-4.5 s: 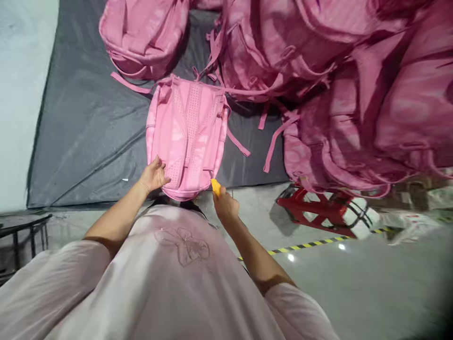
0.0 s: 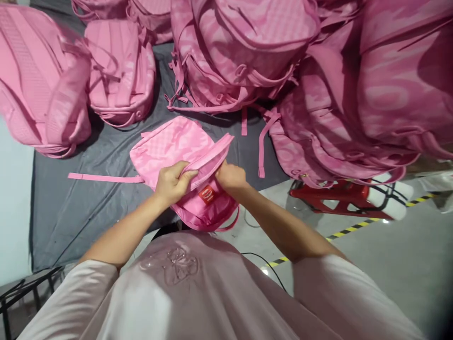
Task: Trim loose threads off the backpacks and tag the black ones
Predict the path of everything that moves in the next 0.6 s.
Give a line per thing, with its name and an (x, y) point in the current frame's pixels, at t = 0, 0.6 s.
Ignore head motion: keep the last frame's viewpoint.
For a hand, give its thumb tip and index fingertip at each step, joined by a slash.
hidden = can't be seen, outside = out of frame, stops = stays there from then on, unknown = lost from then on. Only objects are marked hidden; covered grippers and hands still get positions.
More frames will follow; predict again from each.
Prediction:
left hand: (194, 170)/(189, 173) (173, 152)/(169, 164)

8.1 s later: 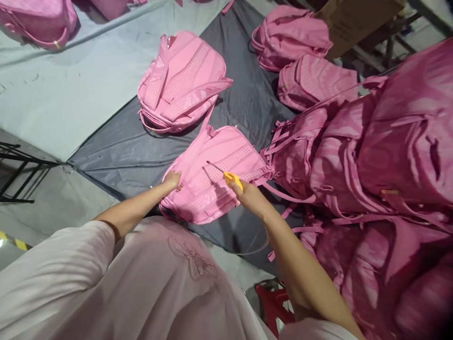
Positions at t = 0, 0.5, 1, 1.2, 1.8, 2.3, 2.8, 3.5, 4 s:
yellow air blow gun: (233, 179) (276, 185) (285, 236) (289, 228) (265, 243) (221, 252) (225, 248) (220, 232) (223, 245)
pink backpack: hidden (213, 183) (218, 186) (223, 188) (228, 189) (226, 188) (227, 189) (229, 186) (232, 185)
right hand: (226, 187)/(225, 188) (260, 192)/(266, 198) (282, 237)/(278, 237) (284, 230)/(280, 228) (263, 248)/(261, 247) (220, 257)/(221, 256) (218, 250)/(224, 251) (215, 236)/(221, 239) (219, 247)/(223, 251)

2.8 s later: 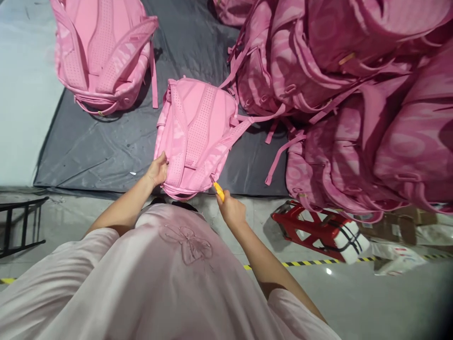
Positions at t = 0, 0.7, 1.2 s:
yellow air blow gun: (219, 191) (210, 182) (217, 191)
left hand: (165, 152)/(175, 157) (156, 146)/(170, 148) (158, 145)/(182, 150)
right hand: (213, 195)/(219, 195) (207, 187)/(215, 187) (214, 194)/(219, 196)

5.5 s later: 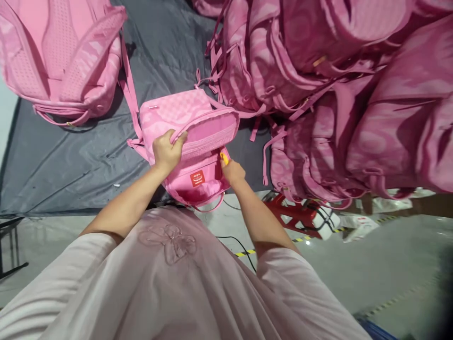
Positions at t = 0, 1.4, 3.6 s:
yellow air blow gun: (224, 159) (202, 173) (247, 186)
pink backpack: (186, 144) (213, 146) (212, 153)
left hand: (186, 131)/(176, 146) (195, 128)/(180, 140) (200, 209)/(201, 203)
right hand: (225, 164)/(232, 170) (205, 177)/(209, 175) (245, 198)/(256, 197)

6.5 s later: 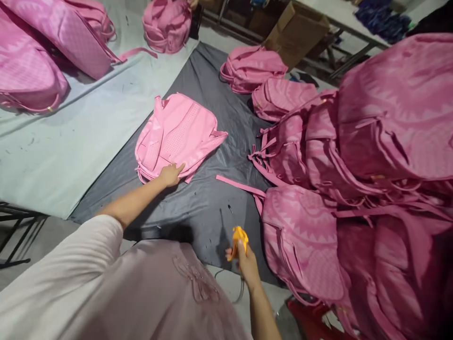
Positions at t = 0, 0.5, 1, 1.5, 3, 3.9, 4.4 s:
yellow air blow gun: (239, 240) (280, 249) (234, 194) (211, 200) (269, 254) (211, 273) (198, 256)
pink backpack: (177, 137) (204, 209) (211, 223) (199, 216) (222, 222) (208, 224) (204, 221)
left hand: (179, 177)/(184, 163) (191, 231)/(187, 207) (169, 206)/(170, 203) (166, 204)/(165, 200) (198, 222)/(200, 220) (169, 205)/(171, 204) (178, 206)/(183, 213)
right hand: (234, 238)/(231, 243) (269, 247)/(273, 261) (228, 201)/(231, 206) (206, 209)/(213, 210) (268, 254)/(268, 259) (207, 277)/(211, 282) (195, 261)/(201, 266)

